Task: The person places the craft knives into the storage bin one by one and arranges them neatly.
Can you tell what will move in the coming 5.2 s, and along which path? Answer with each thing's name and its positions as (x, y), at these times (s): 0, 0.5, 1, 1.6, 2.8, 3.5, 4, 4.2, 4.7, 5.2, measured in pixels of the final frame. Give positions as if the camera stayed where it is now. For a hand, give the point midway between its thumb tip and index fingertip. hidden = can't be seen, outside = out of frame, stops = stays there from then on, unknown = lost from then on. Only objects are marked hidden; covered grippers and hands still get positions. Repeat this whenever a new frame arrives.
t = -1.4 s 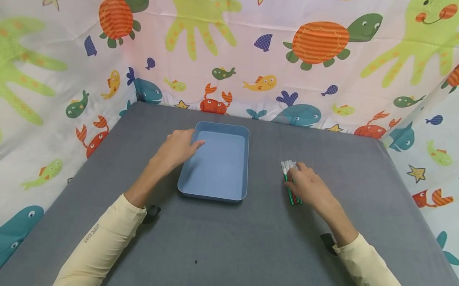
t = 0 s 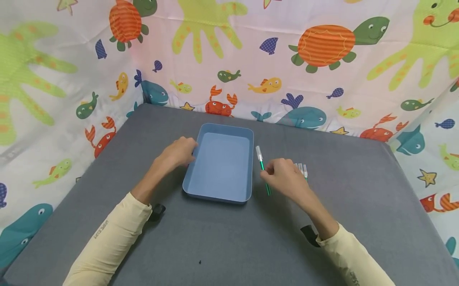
green craft knife with clear cap: (263, 171) (232, 167) (204, 174) (194, 173) stops
green craft knife with clear cap: (306, 186) (306, 186) (306, 186) (306, 186) (306, 186) (306, 186) (309, 187) (310, 187) (313, 187) (314, 181)
right hand: (272, 177) (239, 171) (211, 173) (202, 173) (236, 167) (312, 176) (311, 188) (311, 187) (312, 187) (316, 182)

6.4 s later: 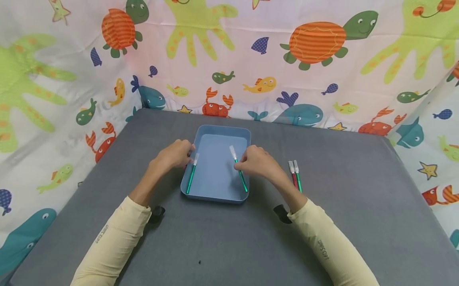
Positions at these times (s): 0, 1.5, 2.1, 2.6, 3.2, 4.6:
green craft knife with clear cap: (239, 168) (203, 177) (202, 174) (197, 174) stops
right hand: (246, 167) (207, 180) (206, 180) (203, 182) (202, 180) (302, 176)

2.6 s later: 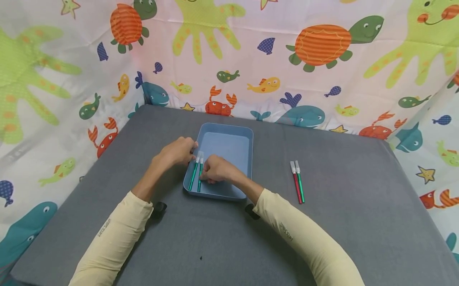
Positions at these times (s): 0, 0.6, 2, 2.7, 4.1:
green craft knife with clear cap: (300, 182) (300, 182) (300, 182) (302, 180) (243, 166)
right hand: (206, 179) (205, 177) (304, 176) (304, 179) (246, 166)

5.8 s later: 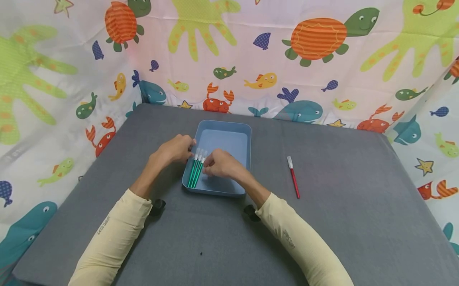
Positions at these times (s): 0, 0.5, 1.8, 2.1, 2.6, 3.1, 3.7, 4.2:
red craft knife with clear cap: (293, 177) (293, 177) (295, 177) (294, 176) (281, 164) (237, 158) (214, 168) (206, 170)
right hand: (206, 170) (235, 159) (295, 176) (295, 175) (280, 163) (238, 158) (215, 167) (210, 171)

